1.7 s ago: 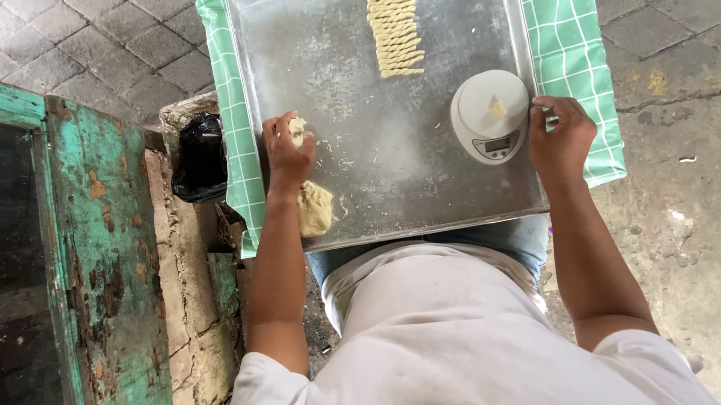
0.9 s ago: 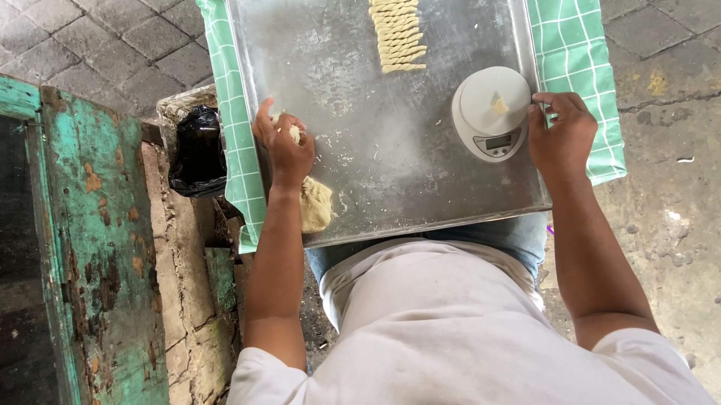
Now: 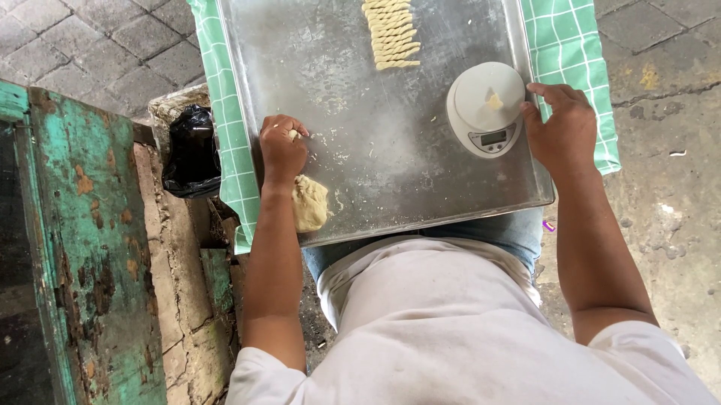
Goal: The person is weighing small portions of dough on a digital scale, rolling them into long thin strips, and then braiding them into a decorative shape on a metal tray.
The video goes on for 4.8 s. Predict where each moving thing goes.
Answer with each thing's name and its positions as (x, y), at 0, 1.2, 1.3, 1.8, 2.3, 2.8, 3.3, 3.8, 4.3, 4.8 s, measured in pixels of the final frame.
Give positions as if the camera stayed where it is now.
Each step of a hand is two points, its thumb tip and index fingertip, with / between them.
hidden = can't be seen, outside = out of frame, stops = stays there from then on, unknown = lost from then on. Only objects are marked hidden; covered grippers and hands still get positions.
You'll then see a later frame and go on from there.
small dough piece: (493, 101) (423, 186) (423, 187) (423, 183) (399, 172) (402, 174) (496, 115) (515, 106) (526, 99) (469, 139)
left hand: (290, 147)/(304, 136) (285, 138)/(284, 135) (282, 138)/(280, 134) (303, 131)/(307, 135) (395, 173)/(393, 165) (396, 187)/(408, 170) (313, 157)/(312, 142) (289, 144)/(276, 129) (279, 139)/(276, 133) (314, 147)/(317, 152)
right hand: (526, 104)/(532, 84) (425, 190)/(425, 188) (427, 190)/(425, 187) (427, 187)/(428, 181) (405, 166)/(403, 165) (406, 174)/(410, 168) (491, 110)/(496, 97) (518, 96)/(519, 96) (534, 97)/(530, 88) (479, 135)/(479, 129)

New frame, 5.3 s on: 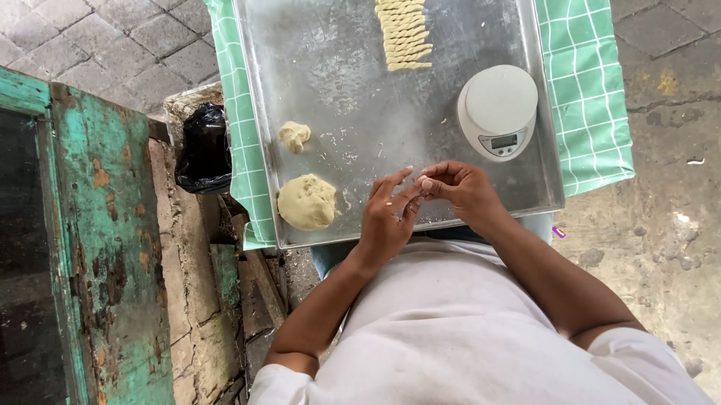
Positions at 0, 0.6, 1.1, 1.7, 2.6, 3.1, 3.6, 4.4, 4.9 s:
small dough piece: (422, 186) (415, 197) (413, 198) (421, 200) (416, 198) stops
right hand: (424, 182)/(424, 175) (421, 189)/(416, 175) (410, 195)/(404, 191) (427, 177)/(425, 217) (415, 186)/(405, 218) (415, 189)/(405, 203) (414, 188)/(399, 187) (421, 186)/(406, 197) (414, 190)/(404, 196)

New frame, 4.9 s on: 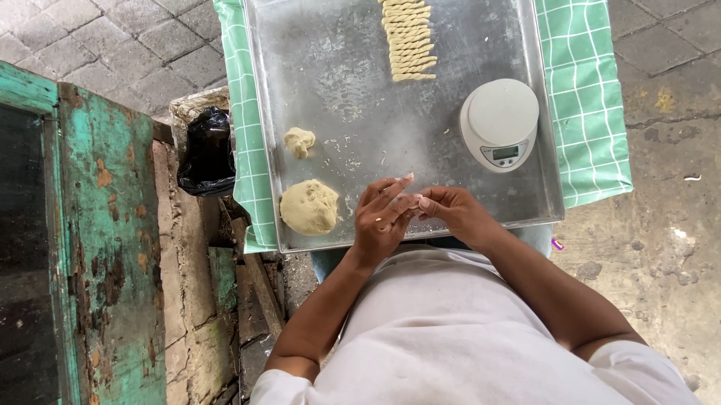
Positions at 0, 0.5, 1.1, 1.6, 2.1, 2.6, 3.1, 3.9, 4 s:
left hand: (420, 205)/(422, 197) (429, 215)/(426, 193) (423, 205)/(424, 194) (422, 205)/(422, 195) (413, 202)/(422, 194) (335, 121)/(325, 104) (325, 114)/(315, 97) stops
right hand: (417, 197)/(407, 203) (422, 195)/(420, 210) (416, 197)/(409, 207) (415, 204)/(404, 209) (419, 192)/(408, 212) (428, 172)/(405, 146) (336, 134)/(341, 94) (335, 137)/(342, 93) (345, 153)/(354, 107)

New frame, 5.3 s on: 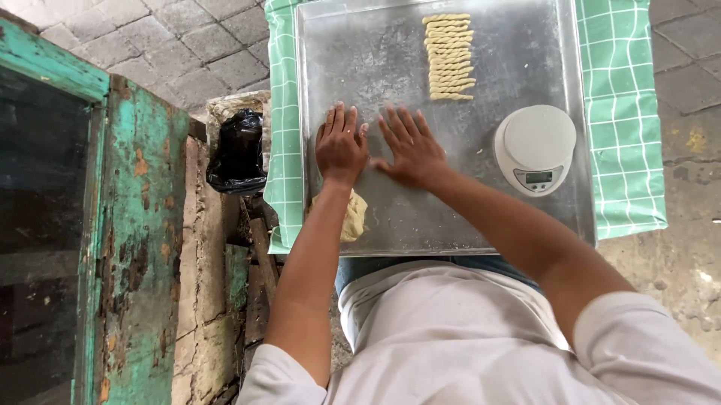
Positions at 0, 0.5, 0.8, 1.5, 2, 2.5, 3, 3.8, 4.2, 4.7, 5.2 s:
small dough piece: hidden hidden hidden (410, 168) hidden hidden hidden hidden hidden (439, 185) (436, 187)
left hand: (365, 126)/(353, 109) (363, 125)/(354, 108) (365, 124)/(355, 108) (345, 114)/(327, 91) (424, 191)/(423, 157) (427, 202)/(424, 169) (433, 214)/(434, 169) (424, 204)/(426, 169) (426, 205)/(425, 173) (434, 221)/(423, 187) (443, 223)/(432, 190)
right hand: (370, 165)/(379, 120) (366, 152)/(371, 115) (395, 191)/(391, 159) (411, 161)/(410, 131) (426, 182)/(420, 148) (434, 195)/(427, 163) (437, 202)/(427, 171) (445, 196)/(433, 169) (446, 197)/(436, 171) (465, 201)/(460, 175) (451, 212)/(444, 186)

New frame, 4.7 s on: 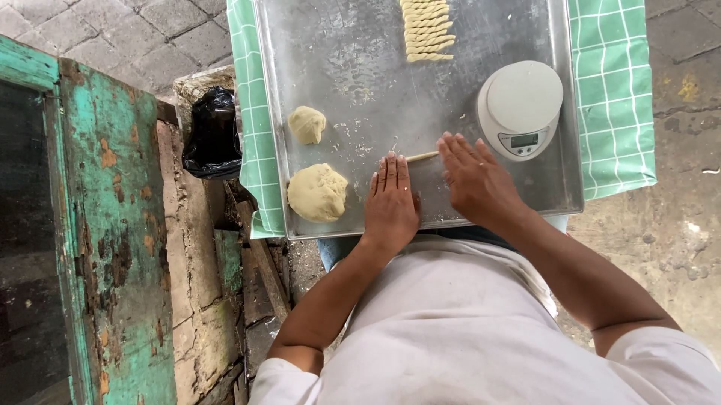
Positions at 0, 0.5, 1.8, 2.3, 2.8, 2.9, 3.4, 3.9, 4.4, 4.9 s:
right hand: (446, 173)/(440, 145) (433, 185)/(424, 158) (418, 182)/(414, 153) (418, 186)/(419, 156) (422, 191)/(424, 162) (425, 197)/(427, 169) (417, 198)/(415, 169) (420, 196)/(420, 167) (420, 197)/(424, 166) (421, 198)/(428, 167)

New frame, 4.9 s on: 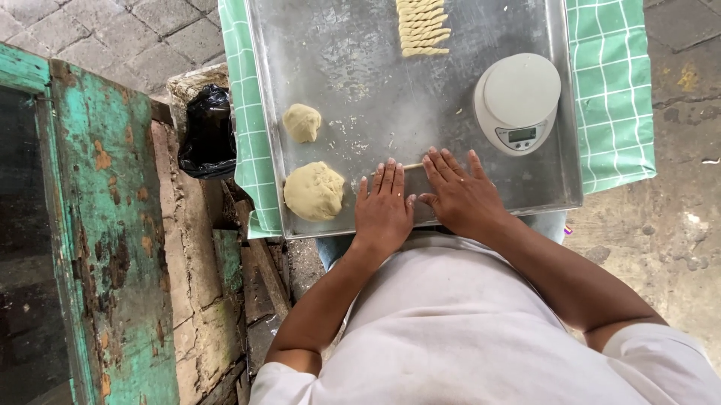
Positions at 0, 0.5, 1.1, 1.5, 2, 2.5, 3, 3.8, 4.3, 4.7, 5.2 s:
small dough piece: (413, 166) (416, 173) (416, 175) (416, 171) (413, 174) (419, 175) (414, 181) (422, 179) (420, 186) stops
left hand: (413, 196)/(400, 167) (417, 201)/(405, 171) (417, 203)/(407, 172) (416, 196)/(400, 167) (384, 186)/(381, 176) (399, 191)/(398, 184) (411, 193)/(409, 168) (416, 177)/(416, 175) (410, 192)/(409, 191) (408, 195)/(412, 188) (405, 196)/(407, 192)
right hand: (418, 195)/(425, 163) (419, 200)/(425, 169) (419, 201)/(423, 172) (421, 191)/(429, 161) (444, 174)/(445, 166) (438, 183)/(439, 178) (426, 189)/(422, 186) (436, 186)/(432, 185) (432, 191)/(435, 185) (433, 186)/(433, 186) (432, 193)/(429, 186)

